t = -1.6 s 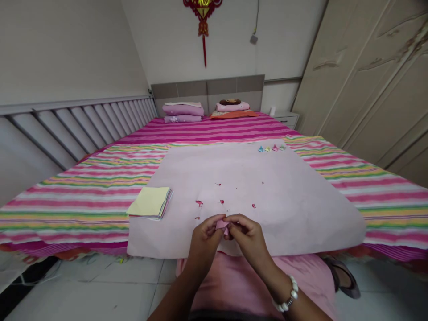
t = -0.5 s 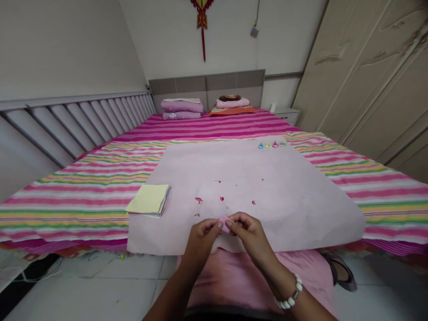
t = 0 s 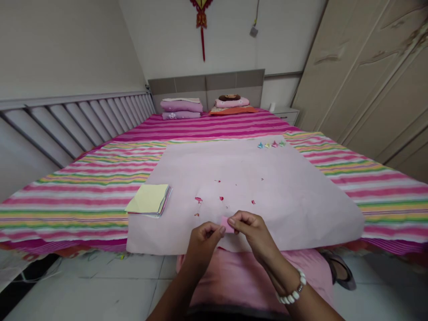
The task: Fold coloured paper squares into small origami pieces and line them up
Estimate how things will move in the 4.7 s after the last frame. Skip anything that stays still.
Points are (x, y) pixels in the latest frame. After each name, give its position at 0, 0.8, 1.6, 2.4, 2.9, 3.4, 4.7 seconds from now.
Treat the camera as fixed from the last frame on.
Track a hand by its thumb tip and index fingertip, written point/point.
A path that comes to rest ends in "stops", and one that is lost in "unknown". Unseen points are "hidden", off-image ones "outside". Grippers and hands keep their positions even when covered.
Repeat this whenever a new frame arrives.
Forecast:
left hand: (224, 226)/(223, 236) (224, 228)/(221, 226) (230, 226)/(228, 226) (227, 224)/(228, 228) (228, 225)/(223, 218) (227, 220)/(228, 226) (229, 223)/(231, 222)
right hand: (228, 218)/(231, 226) (228, 223)/(230, 218) (229, 226)/(229, 224) (230, 227)/(230, 228) (227, 226)/(229, 228) (232, 220)/(234, 227) (229, 229)/(231, 227)

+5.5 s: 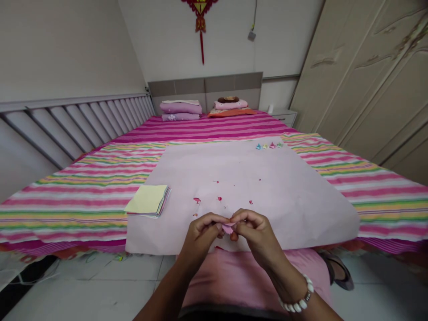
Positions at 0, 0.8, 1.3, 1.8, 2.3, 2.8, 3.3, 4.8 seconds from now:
small light pink origami piece: (227, 227) (227, 224) (229, 225) (231, 223) (232, 223) (231, 225) (231, 226) (225, 206)
left hand: (224, 224)/(230, 223) (229, 227)/(229, 222) (226, 222)/(228, 223) (228, 222)/(231, 220) (230, 223)/(234, 221) (232, 222)/(232, 226) (232, 220)/(230, 227) (222, 206)/(226, 207)
right hand: (231, 225)/(232, 223) (229, 224)/(229, 223) (234, 218)/(229, 222) (236, 221)/(233, 221) (237, 220)/(233, 221) (235, 220)/(232, 224) (234, 218)/(235, 225) (229, 205)/(227, 200)

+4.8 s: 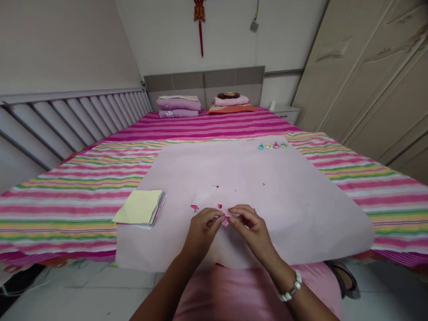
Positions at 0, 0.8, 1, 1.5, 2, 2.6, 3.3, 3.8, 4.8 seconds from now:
small light pink origami piece: (225, 218) (222, 197) (221, 198) (220, 196) (222, 196) (221, 196) (224, 197) (221, 197) (253, 146)
left hand: (222, 218)/(227, 219) (220, 201)/(225, 202) (218, 199)/(222, 198) (215, 199)/(218, 198) (215, 201)/(220, 199) (219, 201)/(221, 199) (220, 201)/(222, 201) (216, 200)/(220, 200) unknown
right hand: (230, 217)/(228, 212) (226, 199)/(224, 203) (226, 197)/(224, 200) (225, 197)/(224, 198) (229, 196)/(225, 197) (227, 198)/(225, 199) (228, 200)/(223, 197) (228, 201)/(222, 198) (254, 149)/(255, 150)

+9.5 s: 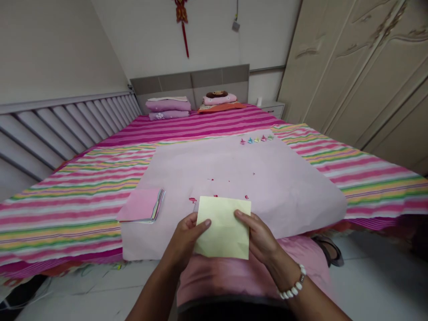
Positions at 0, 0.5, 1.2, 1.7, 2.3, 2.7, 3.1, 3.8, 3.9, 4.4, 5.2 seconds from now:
pale yellow paper square: (223, 227) (221, 222) (226, 238) (212, 218) (214, 222) (208, 217) (207, 214) (214, 214) (213, 213) (220, 221) (221, 224)
left hand: (211, 218)/(214, 212) (224, 222)/(224, 223) (224, 223)/(228, 224) (208, 210)/(211, 208) (212, 217)/(214, 209) (208, 214)/(207, 207) (209, 217)/(210, 209) (217, 219)/(218, 210) (217, 219)/(218, 211) (216, 224)/(221, 217) (218, 228)/(223, 221)
right hand: (235, 211)/(225, 211) (225, 222)/(223, 212) (231, 216)/(227, 217) (229, 232)/(223, 220) (228, 232)/(223, 226) (226, 235)/(221, 229) (226, 225)/(230, 229) (221, 227)/(219, 222) (221, 227)/(219, 221) (235, 214)/(232, 209) (242, 210)/(232, 202)

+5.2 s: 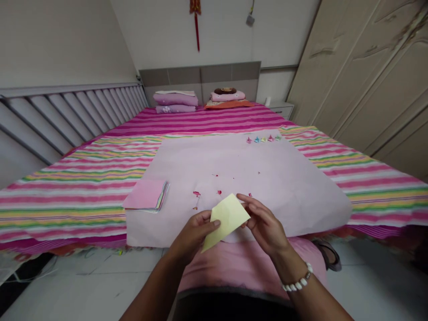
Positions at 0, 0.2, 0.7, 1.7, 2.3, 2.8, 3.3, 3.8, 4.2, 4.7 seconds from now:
pale yellow paper square: (226, 218) (225, 221) (228, 211) (224, 223) (226, 228) (227, 238) (224, 242) (226, 244) (221, 224) (219, 218)
left hand: (222, 221)/(227, 215) (220, 223)/(225, 216) (211, 212)/(211, 206) (214, 211)/(221, 211) (221, 222)/(227, 215) (223, 229)/(229, 232) (219, 226)/(224, 218) (227, 226)/(226, 223) (214, 213)/(213, 220) (211, 211)/(211, 213)
right hand: (248, 205)/(238, 197) (240, 221)/(235, 201) (239, 219)/(233, 211) (234, 217)/(232, 202) (228, 219)/(226, 214) (231, 213)/(230, 214) (236, 218)/(232, 213) (232, 221)/(232, 211) (239, 214)/(236, 201) (229, 230)/(222, 225)

